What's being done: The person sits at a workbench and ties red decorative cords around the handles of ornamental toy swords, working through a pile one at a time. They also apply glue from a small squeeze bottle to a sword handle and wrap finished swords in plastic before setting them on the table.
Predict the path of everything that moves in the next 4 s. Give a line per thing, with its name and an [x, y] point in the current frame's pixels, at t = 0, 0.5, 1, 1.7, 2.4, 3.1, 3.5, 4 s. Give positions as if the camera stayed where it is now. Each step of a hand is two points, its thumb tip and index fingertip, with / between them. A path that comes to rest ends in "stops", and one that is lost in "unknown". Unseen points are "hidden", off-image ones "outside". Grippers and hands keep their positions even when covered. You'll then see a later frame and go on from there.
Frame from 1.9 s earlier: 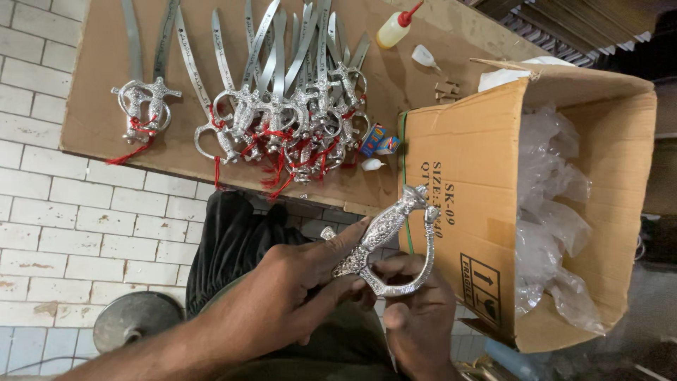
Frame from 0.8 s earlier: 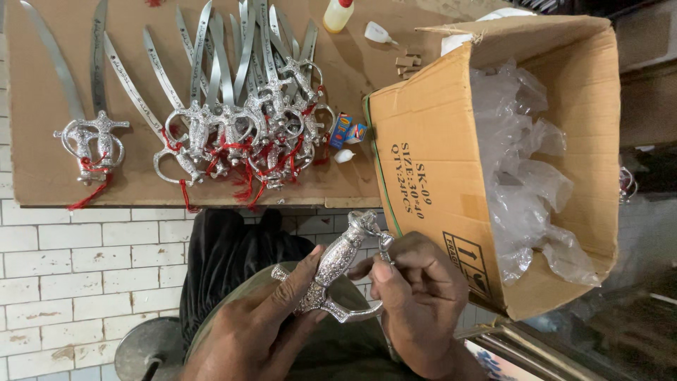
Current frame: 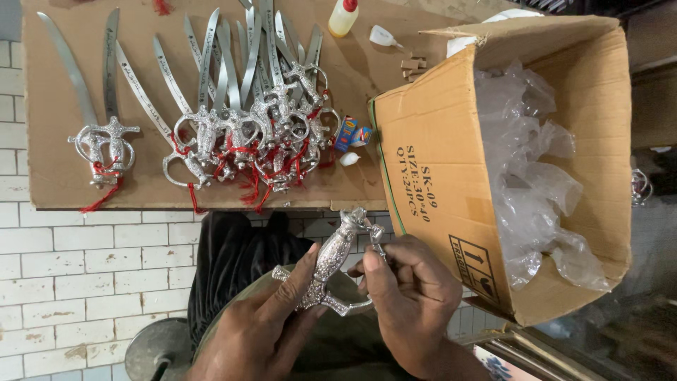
silver toy sword with ornate hilt: [329, 261] [316, 245] [279, 228] [210, 216] [114, 260] [159, 286] [179, 303] [144, 294]
curved silver knuckle guard: [360, 306] [361, 282] [324, 253] [251, 253] [148, 332] [177, 375] outside outside
small white glue squeeze bottle: [349, 159] [349, 159] [351, 161] [407, 254] [293, 373] [223, 242] [243, 248] [309, 265]
left hand: [318, 314]/[314, 246] [304, 301]/[296, 233] [280, 276]/[269, 218] [182, 286]/[188, 200] [67, 333]/[97, 232] [98, 346]/[167, 263] [102, 364]/[172, 272] [83, 363]/[158, 271]
right hand: [372, 261]/[373, 251] [453, 236]/[399, 214] [335, 162]/[364, 152] [362, 263]/[384, 237] outside/[304, 350] [151, 323]/[226, 241] [166, 329]/[251, 244] [270, 315]/[318, 269]

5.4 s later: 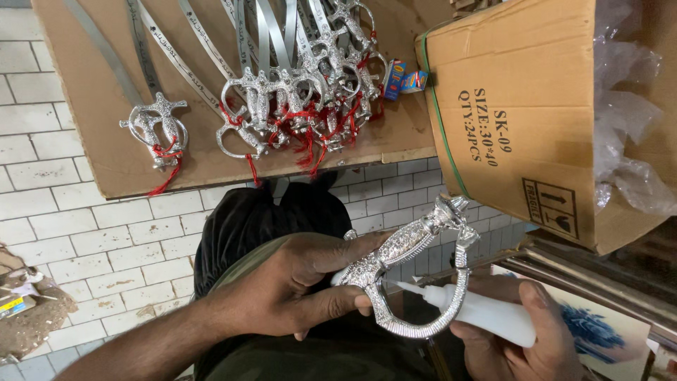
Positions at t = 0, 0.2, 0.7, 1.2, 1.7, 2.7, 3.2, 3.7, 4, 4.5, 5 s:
silver toy sword with ornate hilt: [394, 252] [394, 252] [388, 226] [392, 231] [392, 235] [395, 228] [337, 195] [348, 199] [354, 202] [367, 207] [370, 236]
curved silver knuckle guard: [446, 317] [447, 319] [445, 279] [438, 268] [440, 267] [442, 260] [370, 234] [357, 224] [347, 216] [330, 203] [336, 241]
small white glue squeeze bottle: [481, 312] [484, 308] [519, 256] [485, 299] [474, 298] [475, 292] [507, 249] [570, 264] [640, 282] [476, 271] [462, 291]
left hand: [367, 305]/[396, 229] [370, 307]/[399, 229] [357, 285]/[373, 205] [356, 288]/[370, 211] [354, 293]/[371, 211] [360, 283]/[375, 210] [317, 252]/[315, 199] [312, 230]/[303, 198] [313, 213]/[318, 182] [333, 236]/[368, 218] [335, 272]/[374, 247]
right hand: [462, 318]/[531, 287] [465, 311]/[531, 274] [526, 277]/[542, 229] [478, 317]/[534, 271] [460, 304]/[522, 262] [461, 300]/[524, 260] [529, 274]/[529, 233] outside/[673, 285] outside/[630, 209] [479, 287]/[501, 248] [460, 309]/[493, 265]

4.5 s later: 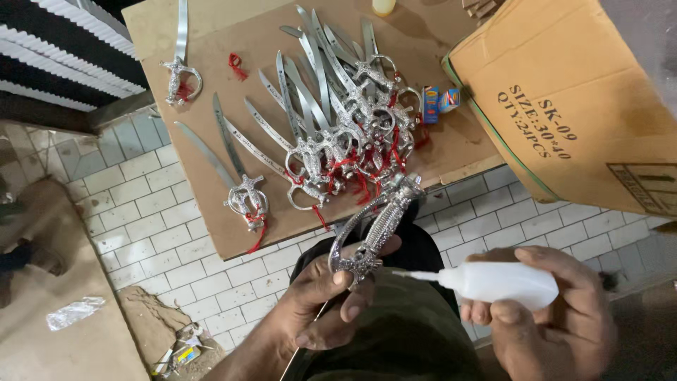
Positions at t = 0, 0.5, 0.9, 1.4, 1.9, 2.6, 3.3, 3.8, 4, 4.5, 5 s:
silver toy sword with ornate hilt: [378, 235] [386, 262] [383, 266] [385, 270] [385, 267] [387, 257] [390, 260] [384, 260] [388, 269] stops
curved silver knuckle guard: [341, 237] [352, 273] [347, 268] [353, 277] [357, 279] [372, 281] [401, 300] [433, 306] [438, 319] [434, 311] [424, 296]
small white glue squeeze bottle: [499, 285] [500, 311] [489, 312] [462, 322] [459, 322] [494, 308] [479, 311] [613, 273] [610, 299] [492, 221] [472, 218]
left hand: [340, 267]/[390, 246] [347, 302]/[400, 274] [342, 304]/[397, 275] [348, 304]/[399, 275] [350, 302]/[397, 276] [355, 295]/[397, 263] [365, 299]/[396, 258] [364, 313]/[371, 239] [364, 327]/[372, 254] [368, 325]/[369, 253] [363, 313]/[363, 254]
right hand: [505, 303]/[528, 254] [501, 334]/[537, 276] [492, 334]/[523, 280] [456, 334]/[489, 287] [453, 336]/[487, 290] [484, 318]/[529, 276] [474, 321]/[517, 280] [623, 295]/[663, 260] [620, 317]/outside [496, 273]/[501, 239] [447, 267]/[463, 226]

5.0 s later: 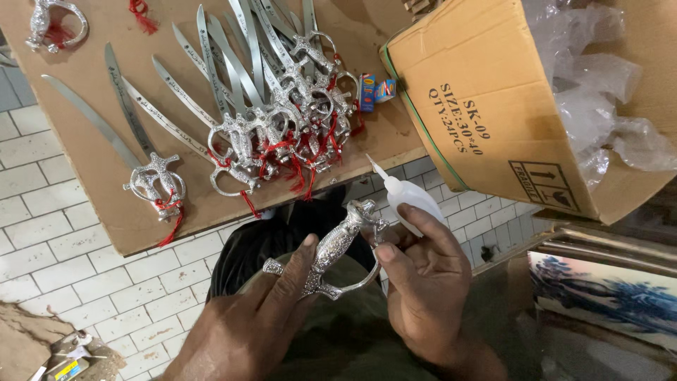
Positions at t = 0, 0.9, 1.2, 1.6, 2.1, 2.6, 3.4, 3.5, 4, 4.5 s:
silver toy sword with ornate hilt: [328, 254] [327, 248] [325, 247] [328, 247] [331, 243] [341, 252] [319, 255] [319, 257] [322, 258] [303, 241]
curved silver knuckle guard: [365, 280] [366, 279] [367, 281] [378, 280] [376, 280] [369, 283] [366, 285] [366, 286] [366, 282] [389, 276]
small white glue squeeze bottle: [410, 203] [400, 201] [399, 201] [409, 197] [404, 201] [388, 202] [385, 220] [384, 221] [386, 226] [416, 224]
left hand: [302, 303]/[304, 242] [308, 305]/[307, 240] [315, 302]/[307, 238] [319, 307]/[311, 238] [324, 303]/[316, 237] [331, 314]/[320, 243] [320, 315]/[301, 241] [320, 314]/[302, 240] [323, 315]/[306, 244] [331, 325]/[303, 221]
right hand: [387, 252]/[402, 211] [380, 245]/[395, 207] [380, 243]/[395, 199] [421, 233]/[414, 196] [388, 240]/[400, 201] [379, 238]/[387, 197] [380, 252]/[391, 211] [381, 253]/[392, 211] [381, 253]/[394, 213] [407, 255]/[433, 209]

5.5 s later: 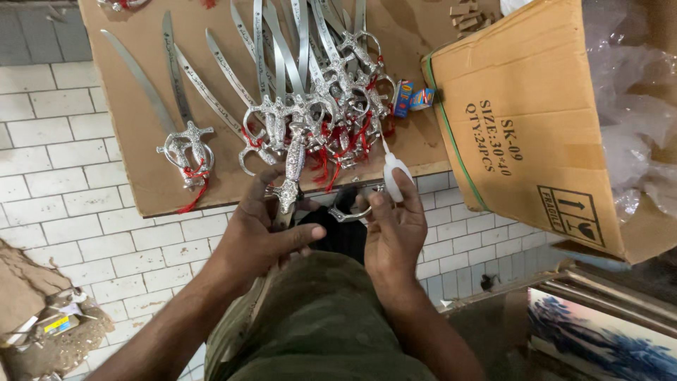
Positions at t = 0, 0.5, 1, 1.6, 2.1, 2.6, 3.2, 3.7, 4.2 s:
silver toy sword with ornate hilt: [290, 185] [300, 156] [332, 144] [371, 132] [361, 174] [349, 189] [357, 216] [352, 215] [342, 221]
curved silver knuckle guard: [358, 216] [346, 198] [377, 183] [416, 184] [452, 217] [425, 226] [425, 247] [413, 241] [397, 250]
small white glue squeeze bottle: [395, 175] [424, 161] [414, 144] [426, 141] stops
left hand: [316, 232]/[289, 168] [326, 205]/[293, 149] [360, 189]/[320, 135] [397, 192]/[360, 123] [364, 243]/[357, 166] [341, 255]/[343, 177] [350, 277]/[346, 199] [364, 297]/[337, 198] [355, 283]/[326, 200]
right hand: [377, 199]/[394, 174] [447, 169]/[459, 152] [435, 131]/[453, 122] [429, 192]/[419, 174] [438, 229]/[429, 224] [405, 240]/[398, 236] [401, 264]/[397, 259] [392, 257]/[385, 255] [374, 266]/[368, 265]

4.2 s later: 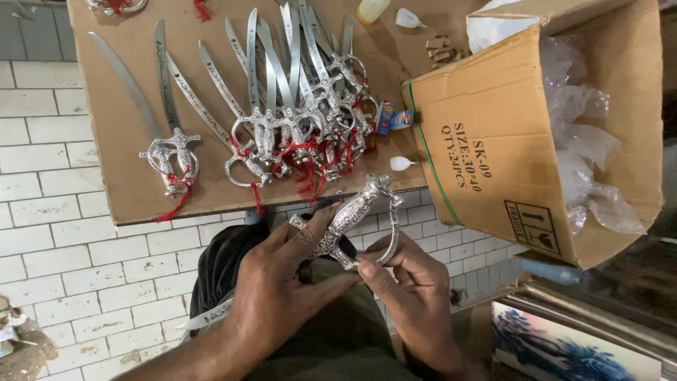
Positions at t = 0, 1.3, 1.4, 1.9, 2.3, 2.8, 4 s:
silver toy sword with ornate hilt: [341, 224] [478, 206] [483, 203] [490, 196] [457, 188] [488, 192] [496, 184]
curved silver knuckle guard: [388, 252] [515, 230] [520, 227] [524, 217] [496, 211] [532, 214] [542, 207]
small white glue squeeze bottle: [401, 163] [401, 163] [401, 163] [401, 163] [401, 163] [401, 163] [514, 186]
left hand: [351, 281]/[327, 205] [500, 248]/[467, 195] [504, 243]/[474, 193] [506, 230]/[480, 187] [488, 227]/[446, 183] [517, 232]/[478, 180] [520, 228]/[480, 176]
right hand: [368, 266]/[362, 265] [521, 206]/[513, 204] [525, 203]/[518, 209] [526, 188]/[520, 191] [496, 155]/[481, 150] [489, 164]/[493, 153] [538, 175]/[533, 161]

